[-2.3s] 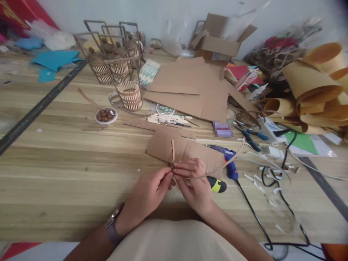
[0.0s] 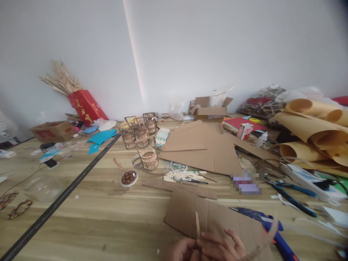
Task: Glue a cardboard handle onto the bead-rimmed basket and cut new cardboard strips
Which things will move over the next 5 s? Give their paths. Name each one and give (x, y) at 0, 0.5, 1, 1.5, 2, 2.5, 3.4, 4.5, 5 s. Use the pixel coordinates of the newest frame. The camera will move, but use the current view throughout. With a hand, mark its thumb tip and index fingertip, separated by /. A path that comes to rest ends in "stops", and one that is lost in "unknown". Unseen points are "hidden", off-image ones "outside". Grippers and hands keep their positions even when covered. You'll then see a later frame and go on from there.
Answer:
stick wound with a thin cardboard strip: hidden (199, 242) (196, 243) (196, 254) (195, 254) (194, 257) (195, 257) (194, 260) (192, 256)

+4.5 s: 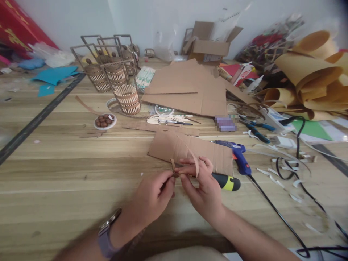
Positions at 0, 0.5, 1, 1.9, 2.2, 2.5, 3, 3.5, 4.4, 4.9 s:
left hand: (173, 178)/(175, 190) (174, 174)/(179, 181) (175, 178)/(178, 191) (175, 178)/(176, 191) (176, 179)/(180, 186) (175, 175)/(178, 184) (176, 179)/(177, 191) (178, 175)/(180, 185) (176, 180)/(176, 189) (174, 175)/(179, 180)
right hand: (183, 172)/(179, 176) (176, 175)/(175, 176) (185, 171)/(181, 176) (183, 174)/(178, 177) (188, 168)/(182, 171) (180, 175)/(178, 178) (184, 173)/(179, 175) (184, 171)/(180, 173) (182, 174)/(178, 178) (182, 174)/(178, 177)

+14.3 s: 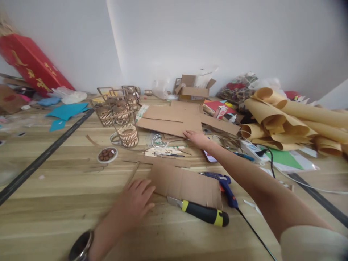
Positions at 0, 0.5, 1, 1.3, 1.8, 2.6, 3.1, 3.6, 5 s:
large creased cardboard sheet: (173, 125) (175, 120) (176, 108) (180, 90) (188, 65) (185, 102) (173, 115) stops
smaller flat cardboard sheet: (164, 114) (165, 112) (169, 114) (172, 116) (172, 116) (172, 116) hidden hidden hidden
wide rectangular cardboard sheet: (173, 137) (173, 137) (173, 137) (173, 137) (173, 137) (173, 137) (173, 137) hidden (182, 135)
rectangular cardboard work mat: (185, 186) (185, 186) (185, 186) (184, 187) (178, 170) (180, 168) (186, 175) stops
left hand: (150, 200)/(154, 187) (155, 198)/(168, 167) (153, 200)/(167, 168) (152, 201)/(166, 170) (146, 180)/(157, 159) (152, 181)/(161, 160) (166, 137)/(164, 137) unknown
right hand: (191, 138)/(182, 132) (197, 134)/(186, 128) (210, 117)/(201, 111) (222, 103)/(214, 102) (238, 104)/(229, 96) (225, 122)/(214, 114) (188, 129)/(183, 124) (181, 136)/(179, 126) (186, 130)/(185, 125)

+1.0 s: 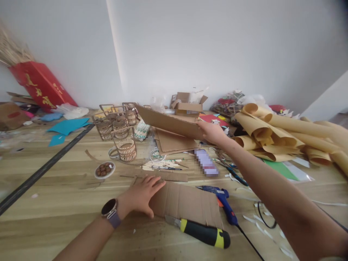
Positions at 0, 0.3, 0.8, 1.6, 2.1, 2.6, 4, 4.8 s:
large creased cardboard sheet: (171, 123) (174, 108) (179, 90) (179, 118) (169, 129) stops
wide rectangular cardboard sheet: (176, 142) (176, 142) (176, 142) (176, 142) (176, 142) hidden (176, 150) (177, 153)
rectangular cardboard work mat: (182, 202) (181, 203) (174, 184) (176, 182) (182, 189) stops
left hand: (150, 220)/(164, 183) (148, 221)/(163, 186) (143, 197)/(154, 173) (149, 198)/(158, 174) (162, 151)/(161, 151) unknown
right hand: (202, 132)/(194, 126) (211, 119)/(205, 118) (225, 121)/(216, 114) (216, 136)/(206, 129) (184, 142)/(180, 137) (178, 150)/(175, 140) (182, 144)/(181, 139) (183, 144)/(181, 139)

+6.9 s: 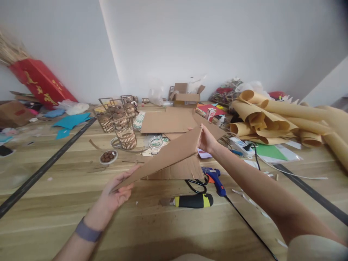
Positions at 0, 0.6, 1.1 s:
wide rectangular cardboard sheet: (169, 156) (176, 152) (170, 165)
right hand: (199, 124)/(189, 129) (200, 127)/(190, 131) (197, 147)/(192, 149)

